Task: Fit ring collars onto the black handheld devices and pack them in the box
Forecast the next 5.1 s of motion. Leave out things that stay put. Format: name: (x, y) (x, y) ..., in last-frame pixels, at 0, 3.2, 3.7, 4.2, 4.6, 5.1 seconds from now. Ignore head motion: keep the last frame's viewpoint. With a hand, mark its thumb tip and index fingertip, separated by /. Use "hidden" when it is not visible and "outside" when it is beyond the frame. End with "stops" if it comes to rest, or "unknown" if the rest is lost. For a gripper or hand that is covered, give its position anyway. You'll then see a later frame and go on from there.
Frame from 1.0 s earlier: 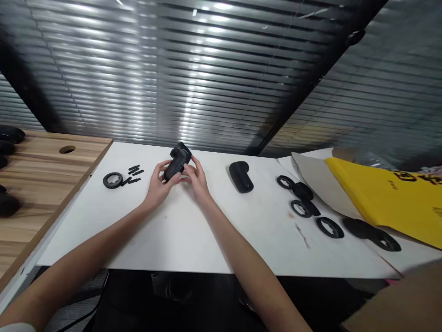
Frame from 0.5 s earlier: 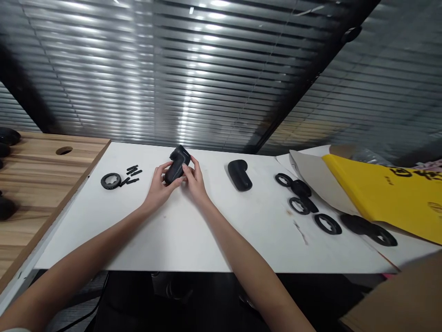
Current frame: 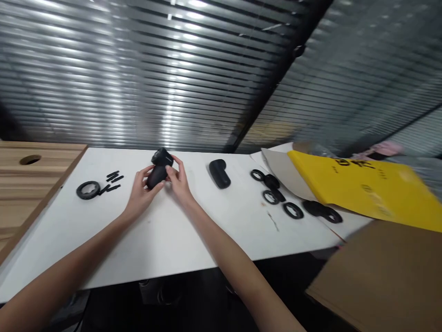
black ring collar: (313, 207) (313, 207) (313, 207) (323, 210) (267, 192) (147, 201)
right hand: (164, 164)/(167, 157) outside (336, 223)/(322, 211) (323, 214)/(322, 212) (249, 198)/(264, 198) (134, 201)/(153, 202)

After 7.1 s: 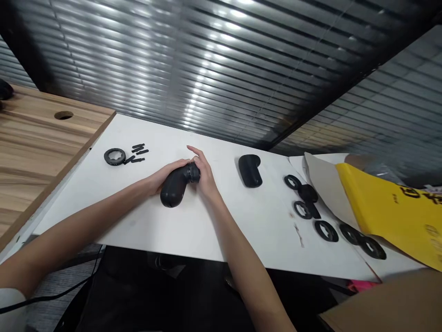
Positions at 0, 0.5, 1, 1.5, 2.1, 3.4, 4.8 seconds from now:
black ring collar: (195, 172) (196, 174) (196, 177) (201, 178) (199, 182) (199, 184) (201, 180)
black handheld device: (176, 184) (177, 187) (181, 192) (179, 187) (178, 192) (177, 193) (182, 189)
left hand: (189, 160)/(191, 170) (193, 162)/(193, 167) (194, 163)/(195, 168) (184, 151)/(194, 175) (193, 162)/(194, 174) (191, 160)/(186, 165) (193, 172)/(189, 165)
right hand: (194, 155)/(184, 149) (196, 154)/(188, 157) (191, 155)/(182, 157) (195, 163)/(185, 152) (194, 150)/(173, 165) (199, 165)/(185, 174) (198, 150)/(180, 166)

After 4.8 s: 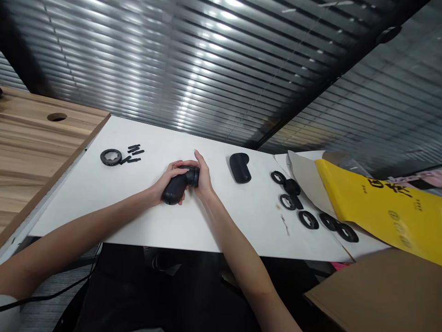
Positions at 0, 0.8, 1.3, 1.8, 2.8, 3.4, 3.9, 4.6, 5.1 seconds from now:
black ring collar: (196, 177) (195, 178) (195, 176) (194, 174) (189, 159) stops
black handheld device: (178, 186) (177, 188) (180, 187) (177, 187) (171, 165) stops
left hand: (188, 169)/(184, 163) (187, 172)/(185, 166) (189, 170)/(186, 164) (188, 169)/(188, 174) (180, 152)/(176, 156) (177, 146)/(176, 163) (175, 143)/(176, 163) (178, 148)/(175, 159) (176, 142)/(177, 163)
right hand: (192, 149)/(176, 164) (194, 161)/(180, 168) (194, 159)/(181, 166) (194, 162)/(180, 169) (188, 155)/(187, 151) (189, 154)/(185, 153) (189, 151)/(185, 153) (190, 151)/(186, 155) (187, 153)/(185, 150)

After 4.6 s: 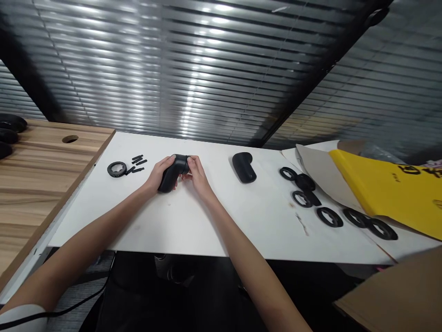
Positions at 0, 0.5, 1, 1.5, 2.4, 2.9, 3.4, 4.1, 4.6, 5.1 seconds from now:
black ring collar: (188, 165) (188, 164) (186, 164) (191, 179) (200, 208) (195, 205) (187, 202) (184, 198) (177, 182) (170, 182)
black handheld device: (172, 172) (171, 171) (171, 172) (187, 171) (200, 187) (200, 186) (194, 184) (191, 182) (188, 170) (181, 172)
left hand: (176, 155)/(176, 166) (174, 150)/(178, 170) (175, 152)/(176, 167) (187, 169)/(184, 166) (184, 188)/(200, 193) (187, 189)/(206, 186) (184, 193)/(201, 179) (184, 190)/(196, 179) (182, 156)/(186, 168) (176, 160)/(179, 167)
right hand: (188, 156)/(186, 161) (186, 159)/(185, 157) (186, 158)/(185, 161) (193, 154)/(188, 154) (214, 148)/(201, 167) (225, 151)/(206, 167) (214, 153)/(201, 167) (206, 154)/(198, 165) (197, 154)/(198, 161) (183, 167)/(185, 165)

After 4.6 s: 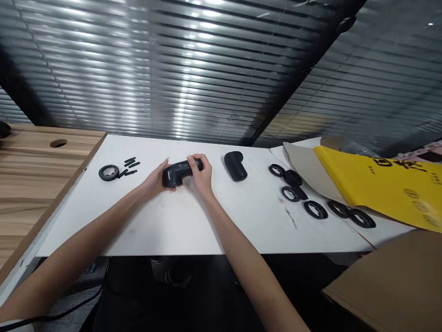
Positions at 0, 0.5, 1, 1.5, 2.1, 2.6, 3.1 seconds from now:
left hand: (174, 157)/(178, 169) (169, 161)/(172, 168) (168, 161)/(170, 171) (168, 158)/(166, 169) (169, 158)/(166, 169) (161, 152)/(171, 166) (163, 153)/(171, 166)
right hand: (189, 155)/(190, 161) (176, 168)/(177, 166) (174, 168)/(178, 167) (173, 165)/(181, 159) (173, 165)/(178, 164) (177, 159)/(179, 163) (179, 157)/(181, 163)

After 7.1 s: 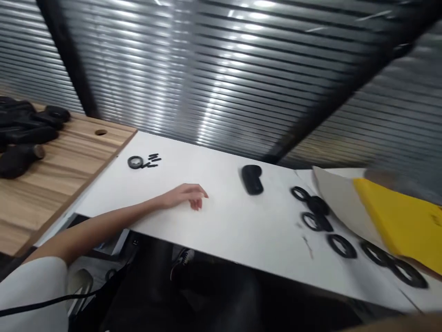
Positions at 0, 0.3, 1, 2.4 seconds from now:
black handheld device: (19, 160) (19, 160) (13, 157) (187, 164)
left hand: (207, 195)/(207, 199) (205, 221)/(197, 221) (31, 156)/(20, 143) (184, 159)/(194, 163)

